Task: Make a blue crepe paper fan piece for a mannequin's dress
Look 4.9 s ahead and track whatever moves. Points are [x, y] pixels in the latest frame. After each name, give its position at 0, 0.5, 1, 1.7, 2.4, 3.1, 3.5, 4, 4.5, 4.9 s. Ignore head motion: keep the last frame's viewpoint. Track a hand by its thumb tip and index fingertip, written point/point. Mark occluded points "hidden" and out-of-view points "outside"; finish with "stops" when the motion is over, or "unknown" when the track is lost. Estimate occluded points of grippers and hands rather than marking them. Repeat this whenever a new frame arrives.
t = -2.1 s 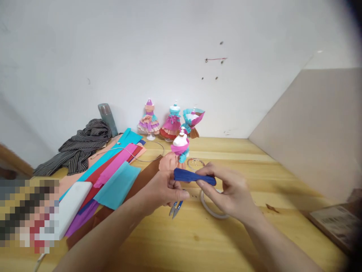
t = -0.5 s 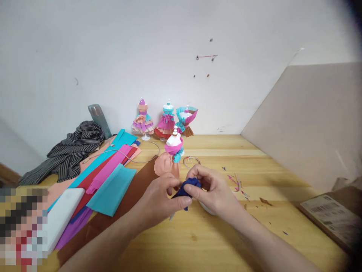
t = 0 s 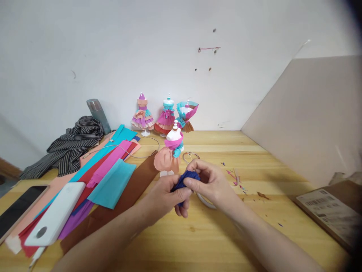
blue pleated crepe paper: [185, 182] [183, 183] [183, 180] [179, 173] [179, 172] [182, 179] [186, 182] [188, 188] [182, 173] [169, 183]
blue-handled thread snips: [172, 201] [172, 201] [172, 201] [172, 201] [172, 201] [172, 201] [172, 201] [172, 201] [172, 201] [169, 222]
left hand: [196, 189]/[187, 196] [191, 191]/[185, 197] [191, 187]/[186, 194] [184, 172]/[179, 185] [187, 181]/[187, 182] [189, 190]/[182, 196] [195, 192]/[196, 199] [190, 196]/[187, 206] [184, 178]/[183, 193] [174, 187]/[169, 198]
right hand: [183, 179]/[191, 179] [180, 181]/[182, 182] [182, 191]/[174, 169] [190, 180]/[183, 178] [189, 178]/[186, 165] [188, 176]/[181, 158] [186, 199]/[175, 162] [183, 193]/[187, 194] [183, 201]/[173, 205] [173, 210]/[172, 211]

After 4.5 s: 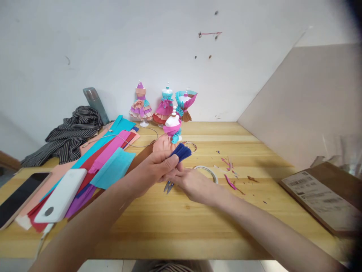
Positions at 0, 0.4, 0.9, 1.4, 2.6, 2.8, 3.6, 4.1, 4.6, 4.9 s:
blue pleated crepe paper: [180, 153] [167, 165] [166, 171] [170, 180] [172, 186] [172, 186] [174, 190] [175, 194] [176, 195] [176, 197]
blue-handled thread snips: [169, 186] [167, 195] [187, 184] [183, 175] [179, 186] [180, 186] [184, 185] stops
left hand: [182, 157]/[180, 172] [172, 168]/[168, 179] [168, 173]/[170, 181] [169, 180]/[174, 185] [171, 185]/[174, 189] [172, 186]/[175, 188] [173, 187]/[180, 185] [175, 190]/[182, 184] [176, 190]/[183, 182] [176, 193]/[184, 185]
right hand: [180, 183]/[171, 187] [171, 192]/[170, 193] [177, 188]/[175, 175] [185, 174]/[174, 176] [183, 185]/[178, 189] [182, 185]/[180, 192] [187, 186]/[183, 191] [183, 190]/[180, 191] [184, 189]/[184, 193] [184, 190]/[185, 194]

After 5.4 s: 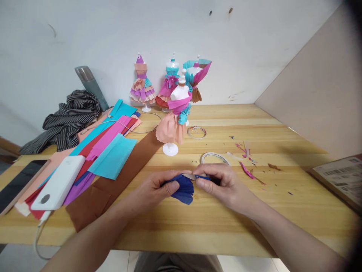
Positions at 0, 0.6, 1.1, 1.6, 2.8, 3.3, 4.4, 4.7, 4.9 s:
blue pleated crepe paper: [183, 189] [182, 189] [182, 191] [182, 189] [183, 190] [168, 169] [171, 177] [165, 173] [167, 172]
blue-handled thread snips: [200, 177] [200, 179] [200, 180] [198, 179] [196, 180] [199, 163] [181, 166] [172, 159] [172, 159]
left hand: [182, 183]/[192, 176] [183, 183]/[192, 177] [182, 187]/[191, 174] [181, 184]/[192, 175] [182, 185]/[192, 177] [179, 183]/[176, 164] [176, 183]/[173, 188] [176, 179]/[172, 181] [177, 177]/[173, 180]
right hand: [192, 179]/[194, 187] [194, 183]/[196, 188] [194, 184]/[194, 187] [192, 183]/[193, 187] [192, 184]/[192, 191] [192, 167]/[196, 170] [209, 161]/[211, 169] [266, 148]/[273, 166] [246, 156]/[240, 153]

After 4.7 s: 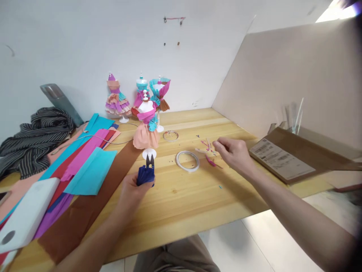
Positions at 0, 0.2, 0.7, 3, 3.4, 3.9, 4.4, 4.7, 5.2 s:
blue pleated crepe paper: [145, 176] [146, 175] [145, 176] [161, 145] [154, 159] [160, 162] [156, 179] [150, 182] [151, 181]
blue-handled thread snips: [150, 163] [151, 161] [148, 160] [173, 127] [160, 135] [162, 159] [164, 176] [166, 167] [162, 164]
white tape roll: [187, 161] [187, 161] [187, 161] [187, 161] [187, 161] [187, 161] [187, 161] [188, 161] [185, 152]
right hand: [214, 142]/[221, 155] [206, 151]/[203, 149] [191, 186]/[180, 189] [156, 152]/[151, 133] [155, 154]/[161, 155] [156, 169]/[152, 159] [166, 177]/[162, 174] [171, 170]/[166, 165] [158, 173]/[152, 165]

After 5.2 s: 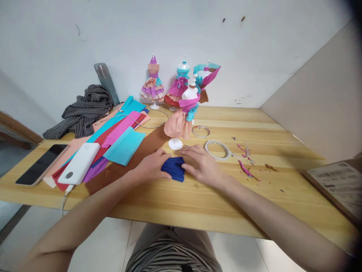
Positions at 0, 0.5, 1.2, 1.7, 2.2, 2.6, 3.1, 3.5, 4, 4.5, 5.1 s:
blue pleated crepe paper: [174, 168] [174, 167] [177, 167] [179, 167] [175, 165] [178, 157] [178, 153] [177, 157] [179, 160] [181, 157] [178, 155]
left hand: [171, 178]/[172, 159] [170, 169]/[171, 163] [175, 178]/[174, 159] [176, 181]/[176, 162] [174, 171]/[175, 155] [179, 177]/[175, 168] [185, 159]/[178, 169] [180, 157]/[175, 170] [184, 162]/[176, 172] [185, 164]/[182, 169] [181, 161]/[177, 174]
right hand: [183, 162]/[178, 153] [175, 174]/[171, 159] [178, 169]/[175, 165] [177, 168]/[175, 167] [180, 166]/[178, 166] [185, 160]/[181, 160] [184, 157]/[180, 156] [184, 162]/[179, 160] [184, 164]/[182, 164] [186, 162]/[185, 163] [183, 162]/[181, 162]

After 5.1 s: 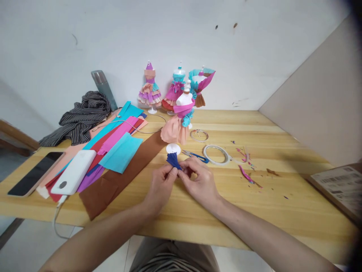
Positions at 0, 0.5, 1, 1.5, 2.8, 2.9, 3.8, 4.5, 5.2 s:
blue pleated crepe paper: [175, 162] [172, 168] [171, 170] [172, 173] [175, 175] [175, 176] [177, 183] [178, 183] [175, 174]
blue-handled thread snips: [196, 156] [196, 156] [191, 157] [202, 169] [201, 168] [197, 167] [189, 172] stops
left hand: [177, 168]/[174, 182] [178, 171]/[178, 179] [176, 168]/[171, 181] [175, 170]/[170, 182] [182, 175]/[178, 183] [181, 175]/[179, 182] [182, 184]/[182, 191] [185, 187]/[184, 188] [174, 175]/[179, 175]
right hand: [180, 169]/[177, 170] [183, 173]/[173, 174] [195, 159]/[192, 157] [193, 166]/[195, 167] [188, 169]/[188, 168] [189, 172]/[186, 169] [191, 176]/[186, 187] [191, 179]/[186, 187] [191, 180]/[187, 191]

